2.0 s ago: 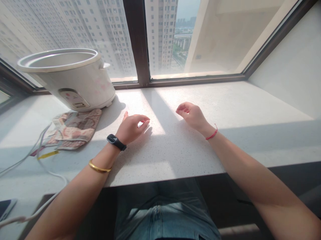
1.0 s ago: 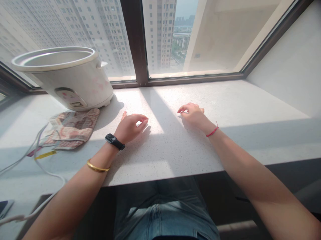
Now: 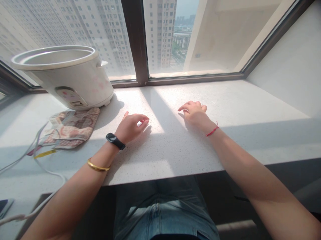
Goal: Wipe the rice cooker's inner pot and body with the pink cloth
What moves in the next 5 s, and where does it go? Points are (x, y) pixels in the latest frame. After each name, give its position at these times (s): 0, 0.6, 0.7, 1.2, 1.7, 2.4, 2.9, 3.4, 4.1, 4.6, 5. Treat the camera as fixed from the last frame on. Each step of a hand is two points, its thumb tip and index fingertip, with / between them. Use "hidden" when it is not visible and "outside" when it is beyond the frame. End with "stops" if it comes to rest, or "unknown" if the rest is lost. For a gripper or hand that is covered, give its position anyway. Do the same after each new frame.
left hand: (148, 121)/(148, 123) (148, 121)/(148, 123) (148, 121)/(148, 123) (148, 121)/(148, 122) (148, 121)/(148, 122) (148, 121)/(148, 122) (148, 121)/(149, 122) (148, 122)/(151, 121) (122, 106)/(125, 103) (130, 112)/(134, 110) (131, 113)/(135, 111)
right hand: (185, 111)/(178, 114) (185, 112)/(178, 114) (185, 112)/(177, 114) (183, 112)/(176, 112) (182, 112)/(179, 112) (181, 101)/(183, 110) (179, 108)/(179, 108) (177, 110)/(175, 111) stops

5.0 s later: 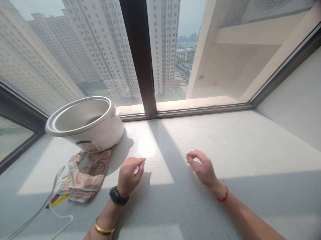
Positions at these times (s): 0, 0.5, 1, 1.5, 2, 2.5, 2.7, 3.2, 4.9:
left hand: (142, 163)/(146, 161) (143, 163)/(147, 162) (144, 163)/(147, 162) (144, 163)/(147, 162) (145, 163)/(148, 162) (145, 164)/(149, 162) (145, 164)/(149, 162) (145, 164)/(149, 163) (46, 112)/(56, 121)
right hand: (187, 157)/(186, 158) (188, 156)/(187, 157) (188, 156)/(186, 157) (188, 157)/(186, 157) (187, 157)/(186, 157) (187, 157)/(186, 157) (187, 157)/(186, 157) (188, 157)/(187, 157) (104, 130)/(123, 112)

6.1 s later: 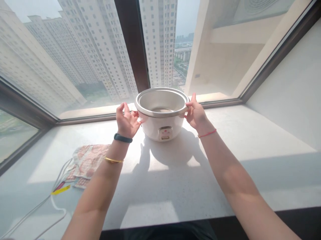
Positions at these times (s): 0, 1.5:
pink patterned cloth: (87, 165) (154, 166)
left hand: (123, 103)/(127, 100) (159, 165)/(161, 158)
right hand: (186, 106)/(194, 93) (172, 184)/(163, 167)

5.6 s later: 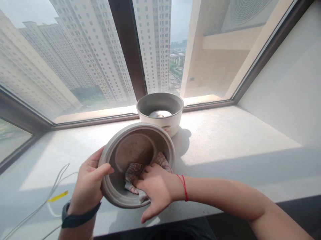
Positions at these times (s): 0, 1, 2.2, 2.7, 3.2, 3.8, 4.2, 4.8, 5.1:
metal inner pot: (137, 163) (167, 162) (173, 164) (178, 157) (174, 159) (176, 159) (168, 162) (159, 164) (167, 172)
pink patterned cloth: (145, 175) (177, 174) (186, 174) (188, 174) (192, 168) (195, 169) (180, 176) (186, 143) (162, 131)
left hand: (115, 164)/(114, 143) (140, 175)/(134, 169) (139, 182)/(132, 168) (158, 187)/(150, 175) (150, 162)/(143, 146) (149, 169)/(143, 150) (147, 182)/(129, 166) (139, 157)/(134, 133) (144, 157)/(141, 135)
right hand: (139, 227)/(136, 187) (170, 196)/(163, 182) (175, 203)/(171, 182) (176, 191)/(171, 183) (183, 186)/(183, 184) (186, 184)/(181, 183) (164, 191)/(167, 187) (188, 156)/(188, 161) (165, 148)/(158, 150)

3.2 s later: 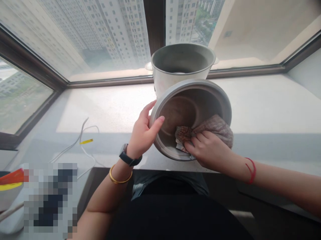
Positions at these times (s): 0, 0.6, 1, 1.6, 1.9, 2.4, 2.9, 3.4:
metal inner pot: (191, 119) (191, 121) (182, 123) (172, 123) (180, 132) (178, 128) (176, 127) (175, 126)
pink patterned cloth: (205, 134) (207, 135) (189, 139) (206, 107) (180, 90) (179, 95) (156, 146) (183, 115)
left hand: (163, 119)/(157, 103) (160, 127)/(155, 110) (158, 138)/(141, 121) (151, 113)/(148, 88) (157, 114)/(155, 92) (157, 112)/(148, 96) unknown
right hand: (191, 147)/(191, 146) (194, 146)/(189, 145) (172, 148)/(175, 146) (205, 120)/(203, 126) (181, 108)/(171, 111) (177, 106)/(171, 90) (159, 150)/(151, 146) (174, 121)/(173, 121)

